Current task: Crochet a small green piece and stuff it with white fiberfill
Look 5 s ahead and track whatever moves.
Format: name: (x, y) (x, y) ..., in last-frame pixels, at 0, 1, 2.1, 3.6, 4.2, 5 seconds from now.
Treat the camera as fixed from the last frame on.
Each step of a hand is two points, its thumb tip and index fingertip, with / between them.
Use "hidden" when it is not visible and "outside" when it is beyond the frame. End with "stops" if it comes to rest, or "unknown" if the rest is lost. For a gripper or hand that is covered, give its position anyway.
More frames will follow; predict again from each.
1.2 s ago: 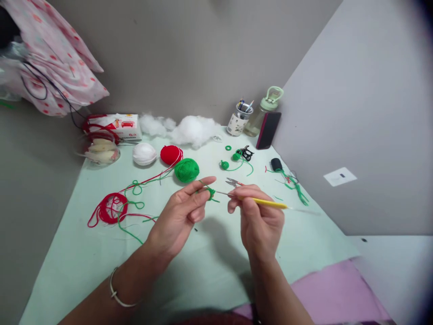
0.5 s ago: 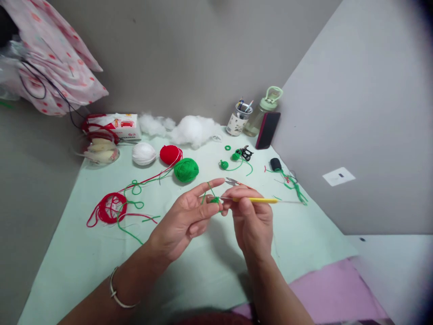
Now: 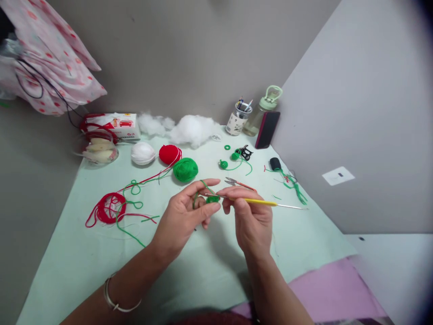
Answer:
yellow-handled crochet hook: (258, 201) (258, 191) (270, 204) (274, 205) (270, 204) (259, 200)
left hand: (223, 202)/(220, 183) (218, 194)/(220, 183) (216, 193)/(217, 179) (217, 196)/(218, 183) (217, 193)/(216, 179) (221, 197)/(220, 185)
right hand: (235, 197)/(229, 196) (250, 187)/(239, 193) (250, 198)/(236, 195) (251, 200)/(237, 197) (249, 197)/(235, 196) (235, 196)/(228, 193)

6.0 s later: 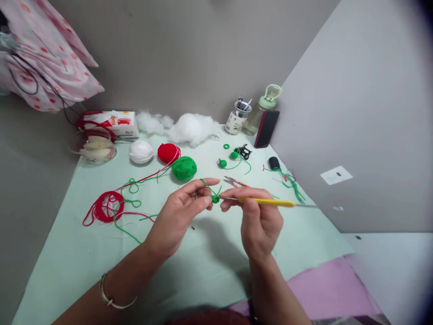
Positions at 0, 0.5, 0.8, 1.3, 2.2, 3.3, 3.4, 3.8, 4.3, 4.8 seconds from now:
yellow-handled crochet hook: (269, 202) (261, 231) (257, 208) (255, 200) (262, 191) (259, 199) (255, 209) (260, 195) (254, 196) (253, 200)
right hand: (249, 198)/(234, 195) (230, 209)/(222, 202) (231, 199)/(221, 197) (233, 195)/(225, 193) (249, 189)/(236, 194) (240, 193)/(230, 193) (230, 198)/(221, 195) (241, 191)/(231, 190) (235, 192)/(225, 192) (233, 194)/(226, 193)

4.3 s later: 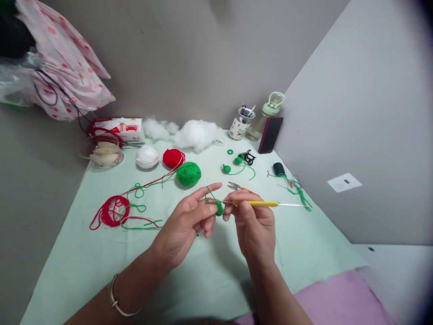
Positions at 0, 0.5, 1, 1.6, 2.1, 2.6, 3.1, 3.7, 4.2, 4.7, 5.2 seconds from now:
yellow-handled crochet hook: (260, 204) (260, 209) (256, 199) (258, 197) (278, 216) (247, 260) (267, 209) (266, 203) (263, 197) (271, 246) (274, 219)
right hand: (241, 200)/(231, 200) (239, 201)/(232, 200) (244, 195)/(234, 197) (250, 193)/(239, 197) (254, 210)/(239, 206) (222, 220)/(214, 215) (246, 201)/(235, 202) (246, 200)/(237, 200) (253, 193)/(241, 199) (240, 225)/(230, 214) (244, 209)/(234, 203)

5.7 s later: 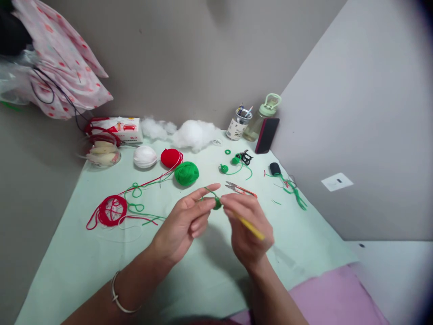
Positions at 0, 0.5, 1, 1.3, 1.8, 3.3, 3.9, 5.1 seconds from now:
yellow-handled crochet hook: (252, 228) (259, 199) (269, 225) (233, 248) (259, 221) (255, 244) (266, 210) (259, 204)
left hand: (220, 197)/(219, 184) (223, 200)/(224, 187) (217, 200)/(217, 186) (224, 204)/(223, 186) (224, 205)/(219, 182) (226, 209)/(215, 183) (219, 200)/(215, 184) (221, 200)/(223, 188)
right hand: (230, 208)/(222, 201) (243, 197)/(234, 198) (240, 215)/(229, 208) (222, 216)/(211, 210) (229, 208)/(219, 202) (225, 217)/(216, 208) (243, 203)/(233, 200) (238, 200)/(228, 197)

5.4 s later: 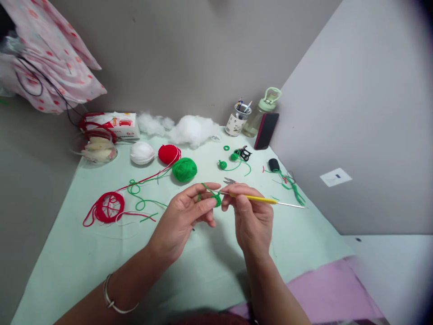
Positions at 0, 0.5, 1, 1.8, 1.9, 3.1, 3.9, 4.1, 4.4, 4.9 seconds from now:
yellow-handled crochet hook: (258, 199) (266, 201) (267, 203) (265, 219) (267, 208) (266, 203) (259, 224) (263, 213) (261, 204) (251, 199)
left hand: (221, 196)/(222, 187) (216, 193)/(216, 191) (217, 194)/(215, 191) (226, 201)/(225, 195) (221, 197)/(221, 195) (212, 190)/(212, 193) (214, 190)/(215, 189) (218, 192)/(217, 192) (228, 198)/(224, 196) (227, 207)/(218, 177)
right hand: (237, 194)/(229, 191) (248, 195)/(236, 195) (247, 197)/(236, 194) (236, 202)/(227, 197) (240, 196)/(231, 194) (244, 195)/(232, 195) (232, 206)/(223, 200) (234, 201)/(224, 198) (238, 194)/(228, 193) (228, 201)/(224, 198)

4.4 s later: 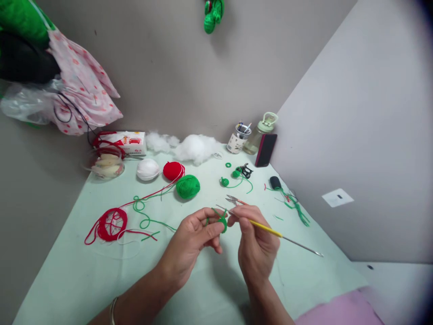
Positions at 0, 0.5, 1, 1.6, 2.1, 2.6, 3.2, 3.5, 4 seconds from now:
yellow-handled crochet hook: (265, 227) (254, 222) (257, 227) (266, 220) (268, 246) (240, 268) (258, 217) (267, 219) (278, 242)
small green crochet piece: (223, 225) (221, 225) (219, 220) (218, 222) (220, 224) (217, 219) (223, 222) stops
left hand: (232, 220)/(227, 217) (231, 230)/(221, 197) (225, 221)/(219, 198) (220, 218)/(219, 200) (224, 217)/(224, 203) (225, 218)/(223, 201) (223, 217)/(224, 202) (221, 219)/(220, 203) (224, 219)/(220, 201)
right hand: (241, 216)/(232, 214) (231, 223)/(228, 219) (232, 218)/(227, 215) (249, 215)/(236, 218) (237, 227)/(227, 222) (224, 230)/(219, 223) (245, 212)/(234, 216) (251, 215)/(237, 219) (247, 229)/(235, 227)

